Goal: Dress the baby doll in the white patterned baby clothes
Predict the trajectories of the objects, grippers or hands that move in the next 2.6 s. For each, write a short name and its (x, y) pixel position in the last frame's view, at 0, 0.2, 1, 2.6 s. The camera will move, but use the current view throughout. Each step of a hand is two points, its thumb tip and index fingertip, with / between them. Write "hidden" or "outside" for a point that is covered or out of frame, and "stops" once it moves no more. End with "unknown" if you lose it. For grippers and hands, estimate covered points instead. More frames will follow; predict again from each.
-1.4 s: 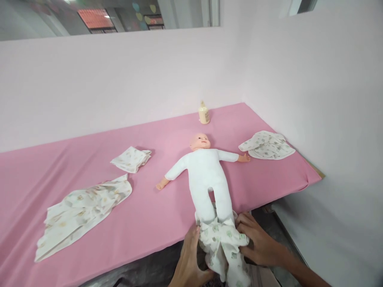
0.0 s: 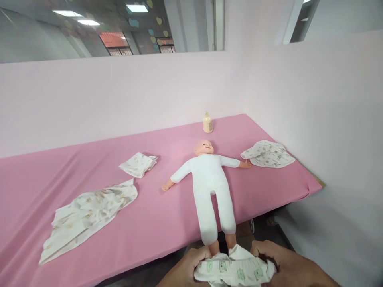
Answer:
white baby pants with green print: (233, 269) (235, 268) (220, 162) (232, 182)
left hand: (221, 283)/(208, 274) outside/(222, 277) unknown
right hand: outside/(259, 271) outside/(251, 280) (270, 137)/(270, 145) (229, 138)/(234, 124)

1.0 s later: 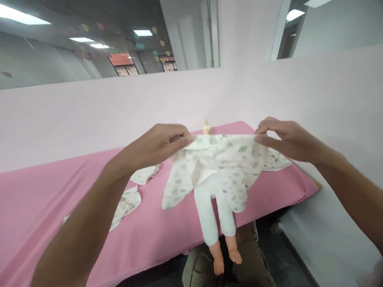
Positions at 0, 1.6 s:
white baby pants with green print: (215, 163) (224, 178)
right hand: (255, 140)/(258, 147) (222, 142)/(226, 130)

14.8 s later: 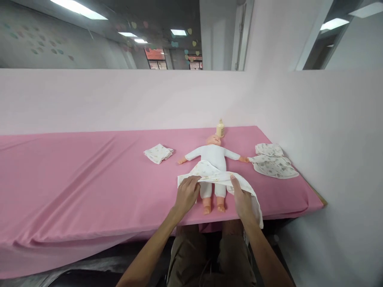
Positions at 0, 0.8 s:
left hand: (196, 184)/(202, 180) (152, 150)/(159, 145)
right hand: (233, 180)/(230, 177) (278, 181)/(270, 171)

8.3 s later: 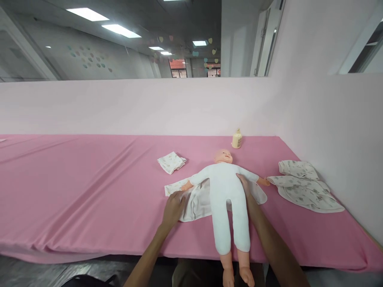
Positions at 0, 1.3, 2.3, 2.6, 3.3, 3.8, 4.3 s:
white patterned baby shirt: (197, 199) (200, 202) (197, 193) (197, 192) (198, 192) (197, 180) (200, 178)
left hand: (185, 196)/(186, 193) (195, 190)/(191, 193) (181, 171)/(176, 175) unknown
right hand: (236, 174)/(235, 177) (199, 182)/(195, 175) (197, 180)/(198, 175) (199, 177)/(198, 172) (207, 173)/(204, 172) (212, 170)/(211, 168) (273, 189)/(270, 191)

